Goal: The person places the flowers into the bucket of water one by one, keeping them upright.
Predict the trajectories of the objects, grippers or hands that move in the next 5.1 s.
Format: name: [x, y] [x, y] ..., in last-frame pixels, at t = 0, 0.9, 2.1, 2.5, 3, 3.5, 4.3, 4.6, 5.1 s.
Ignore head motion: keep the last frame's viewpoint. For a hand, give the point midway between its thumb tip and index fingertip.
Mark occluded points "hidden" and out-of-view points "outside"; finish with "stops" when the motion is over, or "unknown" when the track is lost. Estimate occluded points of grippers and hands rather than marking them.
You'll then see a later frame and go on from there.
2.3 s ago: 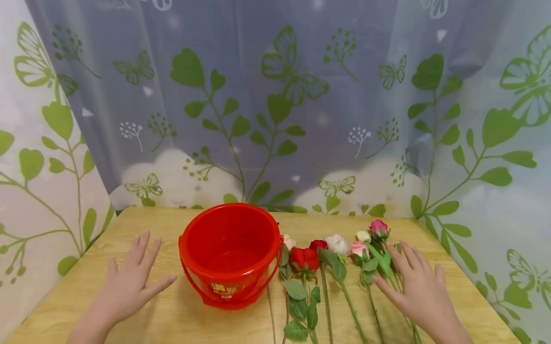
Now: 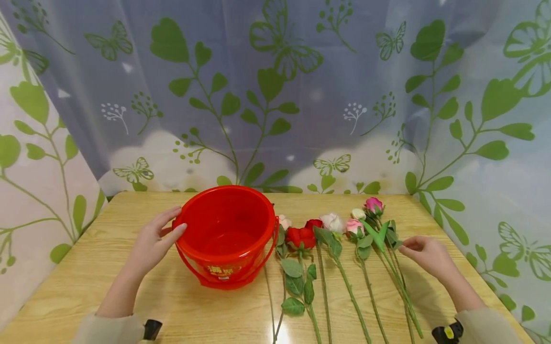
deep pink rose: [392, 237] [391, 237] [396, 233] [402, 227] [407, 218] [398, 201] [392, 183] [384, 175] [369, 161]
right hand: [393, 243] [389, 253] [389, 250] [393, 245] [401, 237] [394, 229] [384, 218] [376, 214] [358, 201]

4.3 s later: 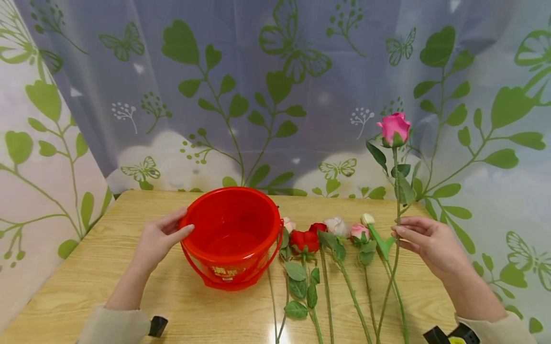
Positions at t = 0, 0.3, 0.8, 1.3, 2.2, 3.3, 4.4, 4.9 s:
deep pink rose: [399, 189] [392, 181] [377, 167] [382, 135] [386, 94] [289, 146] [274, 158] [284, 165]
right hand: [390, 223] [381, 219] [364, 205] [364, 178] [354, 134] [277, 176] [266, 186] [275, 186]

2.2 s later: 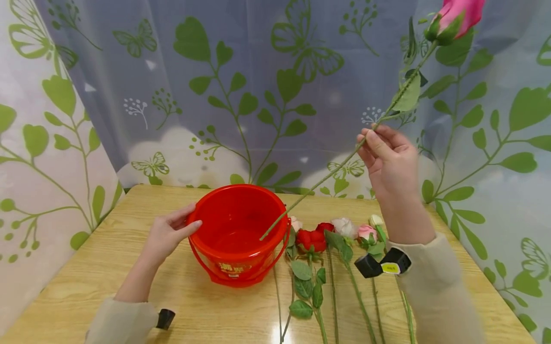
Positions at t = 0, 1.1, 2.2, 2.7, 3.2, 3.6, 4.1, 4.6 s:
deep pink rose: [401, 94] [299, 145] [283, 156] [293, 164] [290, 167] [286, 169] [284, 169] [275, 169]
right hand: [366, 134] [286, 175] [274, 184] [283, 185] [279, 185] [277, 186] [277, 188] [286, 198]

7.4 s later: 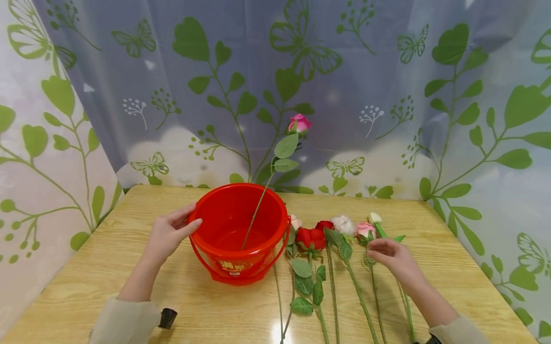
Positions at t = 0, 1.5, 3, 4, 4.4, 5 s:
white tulip: [388, 241] [388, 241] [398, 253] [394, 229] [381, 221] [367, 210]
right hand: [362, 243] [390, 258] [391, 264] [385, 245] [372, 243] [354, 228]

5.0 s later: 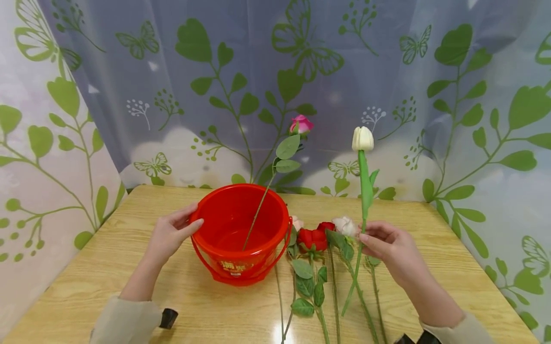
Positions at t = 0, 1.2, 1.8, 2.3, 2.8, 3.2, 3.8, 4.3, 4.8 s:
white tulip: [365, 210] [356, 164] [328, 165] [297, 182] [283, 189] [276, 191] [273, 192] [273, 193] [270, 199]
right hand: [355, 229] [337, 183] [313, 179] [288, 193] [275, 205] [271, 206] stops

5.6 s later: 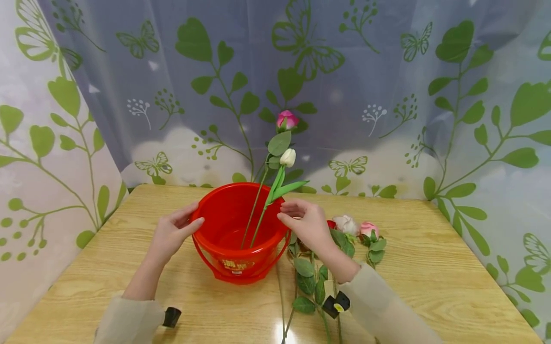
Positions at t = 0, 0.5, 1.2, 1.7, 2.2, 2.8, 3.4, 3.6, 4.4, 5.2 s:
right hand: [278, 210] [304, 220] [342, 239] [358, 248] [365, 259] [367, 271] [373, 272] [373, 273] [370, 274] [375, 268]

